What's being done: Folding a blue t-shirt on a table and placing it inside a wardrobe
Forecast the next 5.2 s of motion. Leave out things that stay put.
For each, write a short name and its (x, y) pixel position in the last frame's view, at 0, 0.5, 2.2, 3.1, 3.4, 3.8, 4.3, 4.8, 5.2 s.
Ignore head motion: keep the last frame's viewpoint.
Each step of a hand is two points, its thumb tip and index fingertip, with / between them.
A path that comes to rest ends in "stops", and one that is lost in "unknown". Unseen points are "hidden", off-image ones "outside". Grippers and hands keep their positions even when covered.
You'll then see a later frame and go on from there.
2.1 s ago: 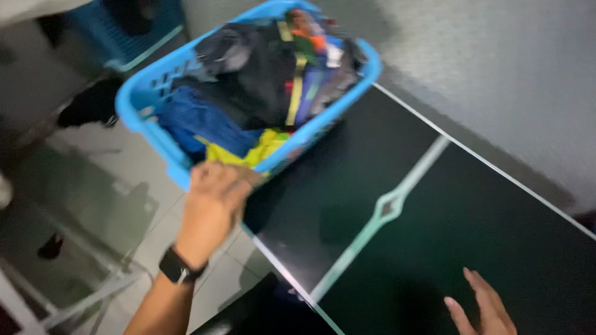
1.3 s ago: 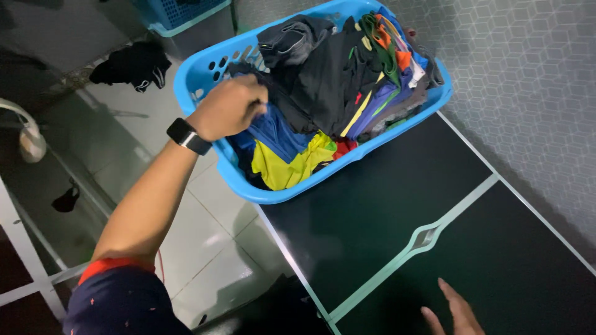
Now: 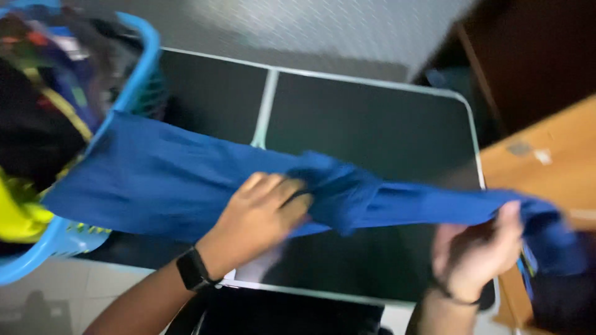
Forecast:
blue t-shirt with white logo: (279, 186) (359, 209) (355, 114) (340, 192) (379, 204) (374, 199) (351, 195) (337, 214) (335, 210)
left hand: (307, 213)/(307, 201) (308, 234)/(311, 218) (157, 80)/(165, 88) (329, 235)/(323, 204) (350, 226)/(365, 196) (307, 166)/(329, 141) (303, 252)/(300, 220) (268, 185)/(282, 156) (246, 151)/(243, 133)
right hand: (513, 209)/(500, 206) (410, 240)/(416, 223) (589, 220)/(568, 212) (383, 226)/(387, 208) (429, 252)/(447, 238) (335, 299)/(342, 264) (397, 208)/(408, 185) (401, 281)/(423, 269) (436, 227)/(455, 218)

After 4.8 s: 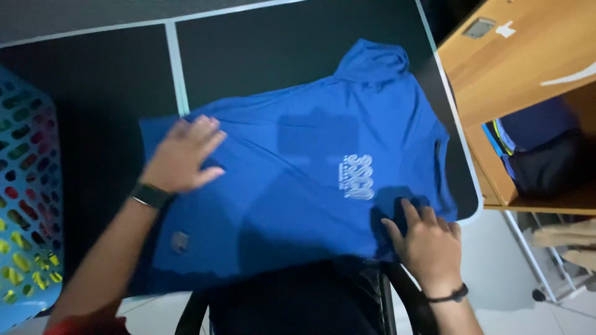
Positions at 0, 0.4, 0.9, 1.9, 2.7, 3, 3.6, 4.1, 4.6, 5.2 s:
blue t-shirt with white logo: (298, 181) (295, 177) (296, 181) (295, 179) (288, 178) (294, 181) (294, 192) (302, 184) (273, 173) (287, 179)
left hand: (220, 169)/(222, 134) (179, 142)/(167, 122) (196, 217)/(164, 202) (169, 138)/(159, 119) (162, 134)/(156, 115) (151, 137)/(146, 116) (108, 151)/(100, 148) (42, 116)/(46, 107) (188, 212)/(162, 193) (248, 196)/(239, 169)
right hand: (385, 221)/(405, 200) (407, 154)/(425, 138) (392, 100)/(391, 82) (395, 95)/(397, 61) (387, 55)/(390, 35) (400, 82)/(413, 79) (457, 102)/(452, 75) (513, 51)/(522, 10) (400, 166)/(419, 145) (392, 164)/(400, 143)

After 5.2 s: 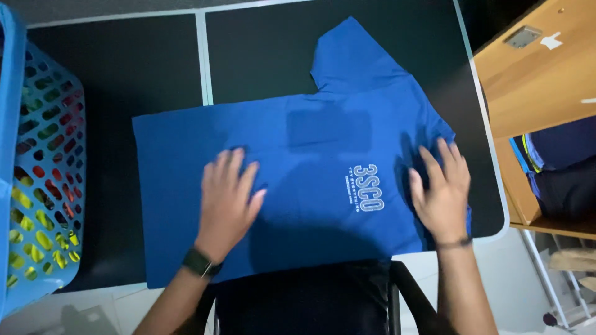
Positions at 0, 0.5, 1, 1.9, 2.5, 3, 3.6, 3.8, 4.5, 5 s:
blue t-shirt with white logo: (303, 177) (304, 175) (311, 177) (321, 170) (323, 171) (305, 186) (294, 178) (298, 176) (292, 170) (302, 174)
left hand: (263, 191)/(256, 163) (282, 171)/(285, 154) (322, 49)/(307, 48) (336, 39)/(336, 30) (383, 82)/(389, 53) (209, 131)/(202, 105) (190, 108)/(183, 86) (186, 105)/(180, 81) (151, 99)/(155, 97) (138, 123)/(137, 112)
right hand: (413, 171)/(423, 149) (401, 170)/(417, 145) (401, 174)/(416, 149) (403, 169)/(417, 147) (402, 170)/(422, 147) (380, 112)/(384, 81) (380, 90)/(388, 63) (378, 83)/(384, 55) (394, 46)/(400, 40) (445, 75)/(452, 67)

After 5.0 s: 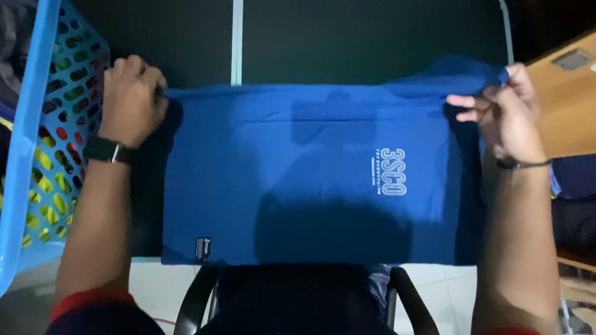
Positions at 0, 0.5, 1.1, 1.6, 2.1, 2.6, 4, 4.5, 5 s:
blue t-shirt with white logo: (321, 172) (313, 199) (315, 210) (318, 207) (335, 209) (343, 207) (321, 196) (321, 198) (334, 199)
left hand: (161, 97)/(162, 86) (161, 173)/(164, 155) (166, 185)/(178, 170) (374, 150)/(388, 156) (410, 153)/(416, 147) (441, 171)/(445, 156) (228, 170)/(227, 139) (210, 171)/(193, 131) (363, 248)/(374, 240)
right hand: (486, 90)/(496, 82) (479, 176)/(489, 168) (459, 215)/(472, 215) (422, 193)/(438, 166) (408, 262)/(417, 262) (465, 183)/(460, 170) (418, 151)/(449, 121) (435, 164)/(447, 141) (414, 271)/(424, 257)

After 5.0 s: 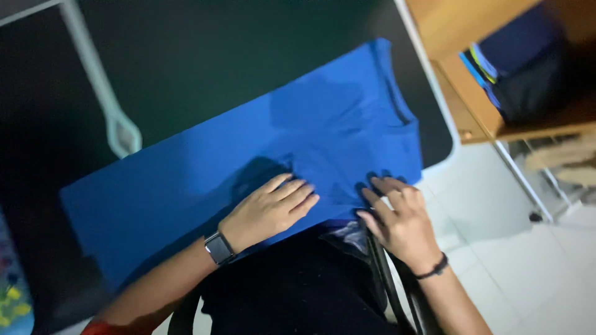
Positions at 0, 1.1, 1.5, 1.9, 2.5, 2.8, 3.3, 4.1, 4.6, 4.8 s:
blue t-shirt with white logo: (256, 177) (259, 177) (256, 180) (258, 178) (260, 175) (258, 178) (257, 179) (248, 180) (235, 127) (229, 114)
left hand: (304, 211)/(311, 199) (306, 196)/(323, 194) (304, 141)/(304, 131) (289, 126)/(294, 114) (322, 134)/(327, 123) (322, 142)/(329, 115) (247, 198)/(248, 163) (139, 199)/(111, 167) (106, 132)/(80, 100) (98, 118)/(72, 86)
right hand: (359, 211)/(362, 193) (384, 175)/(380, 174) (361, 99)/(357, 102) (358, 88)/(358, 73) (321, 122)/(320, 98) (317, 134)/(319, 99) (318, 135)/(321, 98) (311, 145)/(301, 110) (280, 88)/(275, 47) (273, 73)/(268, 31)

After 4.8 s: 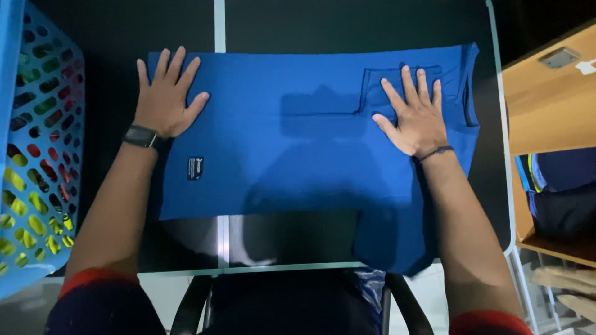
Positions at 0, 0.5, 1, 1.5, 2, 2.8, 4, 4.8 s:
blue t-shirt with white logo: (317, 135) (312, 128) (320, 133) (317, 141) (317, 139) (314, 190) (315, 154) (314, 156)
left hand: (207, 95)/(197, 59) (223, 155)/(225, 125) (227, 198)/(220, 154) (186, 238)/(175, 197) (188, 235)/(188, 216) (166, 283)/(173, 265) (155, 162)/(159, 151) (241, 191)/(241, 171)
right hand: (375, 118)/(384, 81) (396, 157)/(406, 128) (409, 207)/(425, 171) (406, 265)/(419, 236) (414, 263)/(422, 245) (486, 309)/(476, 312) (470, 93)/(465, 106) (462, 180)/(473, 180)

